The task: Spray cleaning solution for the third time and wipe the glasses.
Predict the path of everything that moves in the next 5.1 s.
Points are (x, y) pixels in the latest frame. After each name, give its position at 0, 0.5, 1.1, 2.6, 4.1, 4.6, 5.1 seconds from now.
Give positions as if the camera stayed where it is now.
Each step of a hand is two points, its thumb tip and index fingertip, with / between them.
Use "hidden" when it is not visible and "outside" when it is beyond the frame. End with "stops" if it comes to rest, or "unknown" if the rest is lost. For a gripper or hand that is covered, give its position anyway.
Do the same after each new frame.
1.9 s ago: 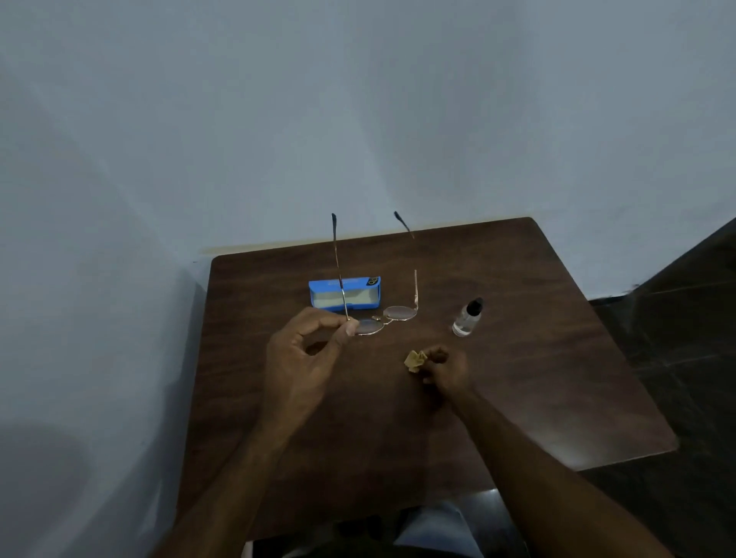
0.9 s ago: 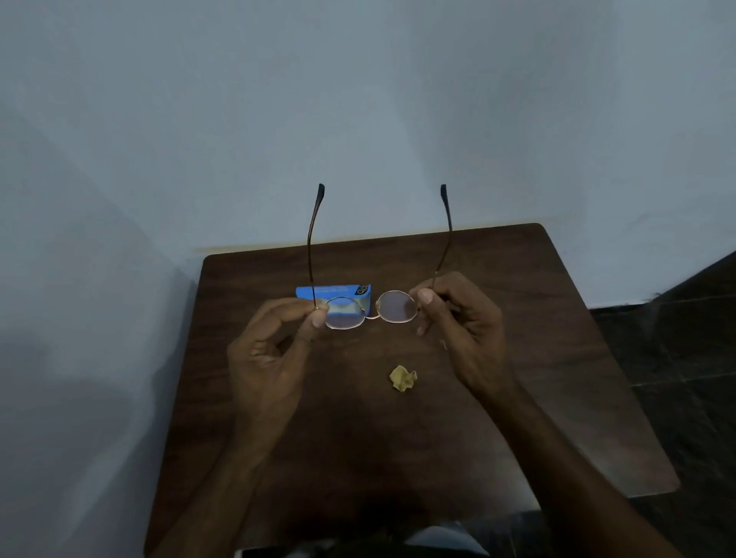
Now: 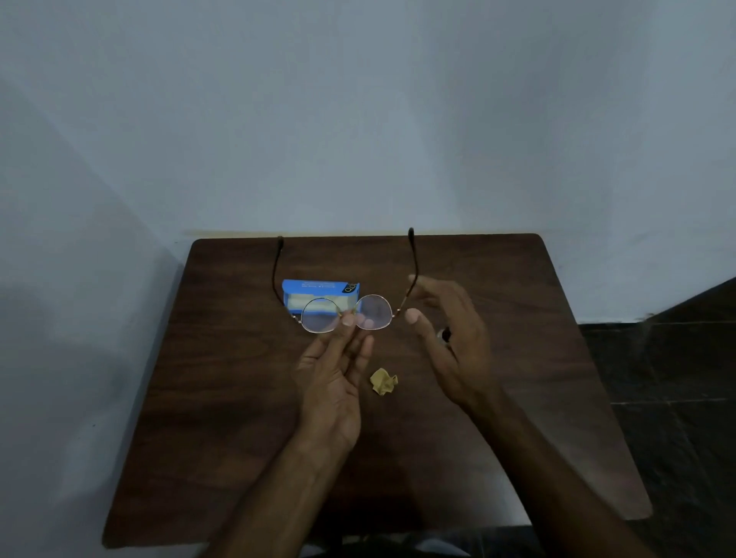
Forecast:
round metal-frame glasses: (347, 313) (349, 315) (325, 311) (257, 329) hidden hidden (247, 331)
clear spray bottle with black nozzle: (444, 336) (444, 336) (424, 344) (292, 413) (89, 468) (41, 433) (44, 467)
left hand: (352, 323)/(354, 313) (354, 324)/(357, 317) (331, 319)/(334, 310) (264, 337)/(271, 332) unknown
right hand: (414, 310)/(414, 285) (428, 340)/(432, 307) (429, 320)/(441, 296) (325, 338)/(315, 325) (208, 342)/(188, 368) (201, 298)/(203, 292) (285, 310)/(289, 279)

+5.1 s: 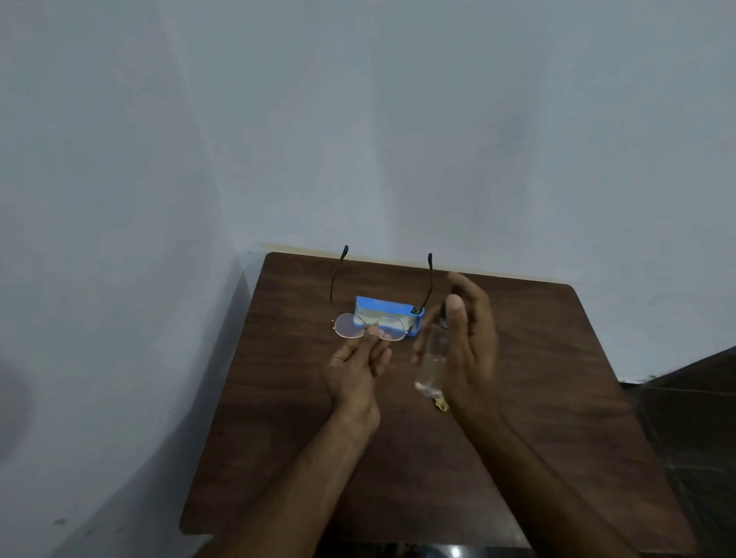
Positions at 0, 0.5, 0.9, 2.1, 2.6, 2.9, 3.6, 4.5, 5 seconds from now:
round metal-frame glasses: (370, 327) (378, 333) (385, 336) (395, 349) (393, 341) (397, 337) (408, 337) (406, 326) (423, 331)
small yellow cleaning cloth: (442, 404) (442, 404) (442, 404) (442, 394) (435, 338) (436, 338) (482, 266) (449, 327) (492, 296)
clear spray bottle with black nozzle: (434, 354) (492, 373) stops
left hand: (377, 331)/(378, 331) (385, 341)/(386, 338) (393, 343)/(391, 339) (402, 356)/(401, 352) (401, 348)/(400, 345) (405, 344)/(405, 344) (413, 343)/(411, 340) (413, 336)/(410, 333) (429, 338)/(427, 337)
right hand: (452, 302)/(448, 280) (490, 360)/(494, 358) (485, 366)/(490, 361) (448, 387)/(448, 395) (438, 352)/(441, 346) (437, 342)/(450, 339) (492, 259)/(534, 244) (446, 336)/(500, 303) (493, 296)/(558, 265)

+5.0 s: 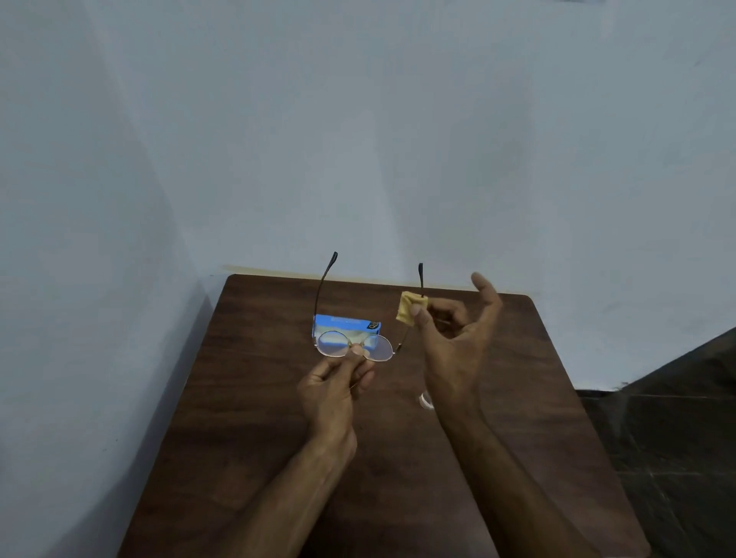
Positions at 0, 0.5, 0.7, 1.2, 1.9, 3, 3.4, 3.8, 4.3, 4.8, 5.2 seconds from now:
round metal-frame glasses: (355, 345) (371, 335) (374, 328) (378, 308) (372, 320) (370, 329) (367, 323) (366, 328) (364, 335) (368, 327) (364, 324)
small yellow cleaning cloth: (411, 307) (444, 274) (438, 295) (422, 304) (374, 293) (350, 251) (333, 302) (335, 283) (338, 257) (337, 316) (332, 308)
left hand: (361, 351)/(360, 350) (375, 343)/(374, 340) (379, 336)/(378, 333) (383, 316)/(381, 313) (382, 332)/(389, 329) (377, 344)/(381, 345) (354, 347)/(374, 343) unknown
right hand: (414, 307)/(472, 276) (440, 270)/(493, 241) (434, 298)/(480, 263) (417, 315)/(449, 281) (376, 302)/(376, 291) (357, 251)/(396, 222) (330, 311)/(369, 252) unknown

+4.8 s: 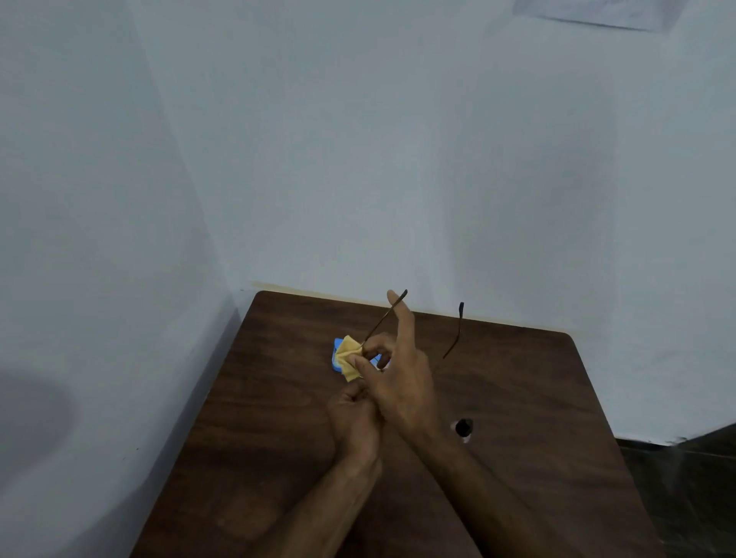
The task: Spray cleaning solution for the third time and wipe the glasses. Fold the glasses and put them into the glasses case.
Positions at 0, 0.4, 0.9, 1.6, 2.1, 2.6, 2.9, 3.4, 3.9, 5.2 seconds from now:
round metal-frame glasses: (385, 365) (382, 361) (386, 373) (371, 363) (365, 365) (366, 364) (374, 360) (384, 359) (389, 353) (383, 355)
small yellow cleaning cloth: (350, 358) (345, 350) (361, 292) (418, 286) (416, 445) (415, 467) stops
left hand: (383, 387)/(390, 377) (378, 390)/(388, 384) (391, 383)/(392, 382) (377, 370)/(377, 368) (371, 370)/(371, 368) (371, 374)/(372, 370) (378, 369)/(379, 366) (386, 371)/(385, 366) (395, 364)/(396, 362) (385, 365)/(387, 362)
right hand: (350, 361)/(392, 291) (344, 352)/(395, 283) (371, 284)/(429, 252) (433, 287)/(470, 263) (422, 444)/(419, 440) (416, 458)/(417, 453) (438, 379)/(439, 359) (412, 349)/(409, 336) (401, 363)/(396, 358) (419, 320)/(423, 314)

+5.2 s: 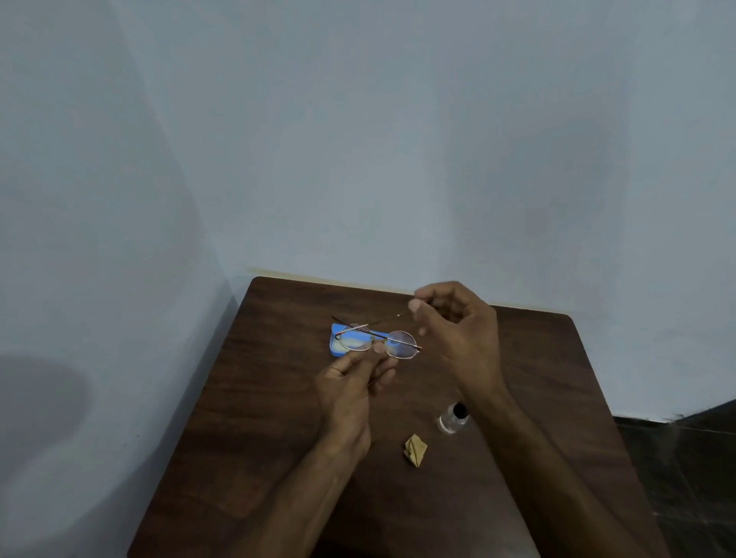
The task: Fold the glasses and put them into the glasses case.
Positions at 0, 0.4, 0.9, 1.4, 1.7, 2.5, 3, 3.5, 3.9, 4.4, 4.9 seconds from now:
round metal-frame glasses: (378, 341) (386, 338) (379, 345) (382, 349) (382, 351) (396, 367) (376, 357) (367, 346) (368, 349) (366, 350) (369, 334)
left hand: (380, 351)/(382, 347) (389, 349)/(390, 345) (384, 351)/(384, 350) (386, 357)/(387, 353) (388, 359)/(390, 358) (325, 384)/(324, 374) (343, 345)/(349, 310) (333, 334)/(338, 323) (338, 326)/(340, 319) (338, 319)/(341, 313) (339, 317)/(342, 310)
right hand: (415, 305)/(419, 299) (429, 335)/(434, 325) (423, 344)/(421, 337) (406, 369)/(401, 348) (401, 367)/(401, 353) (411, 371)/(415, 367) (387, 358)/(389, 358) (377, 344)/(376, 344) (377, 347)/(376, 344) (376, 348)/(373, 347) (380, 333)/(376, 328)

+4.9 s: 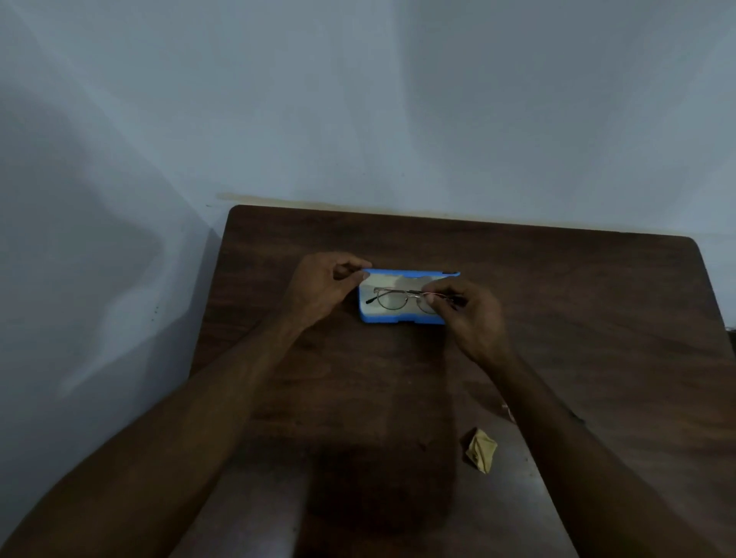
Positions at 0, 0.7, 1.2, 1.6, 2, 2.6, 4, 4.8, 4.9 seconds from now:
round metal-frame glasses: (412, 298) (403, 311) stops
small yellow cleaning cloth: (481, 450) (481, 450) (481, 450) (481, 450) (479, 447) (477, 446) (491, 449) (479, 435) (475, 434)
left hand: (364, 274)/(368, 261) (363, 278)/(368, 266) (361, 282)/(367, 266) (359, 285)/(365, 264) (355, 298)/(353, 269) (407, 420)/(412, 399) (471, 442)/(482, 437) (458, 445)/(472, 434) (447, 440)/(466, 439)
right hand: (429, 299)/(424, 293) (419, 318)/(415, 301) (416, 332)/(413, 295) (428, 334)/(427, 304) (484, 446)/(483, 420) (484, 449)/(479, 438) (529, 470)/(532, 465) (525, 453)/(525, 457) (531, 449)/(524, 455)

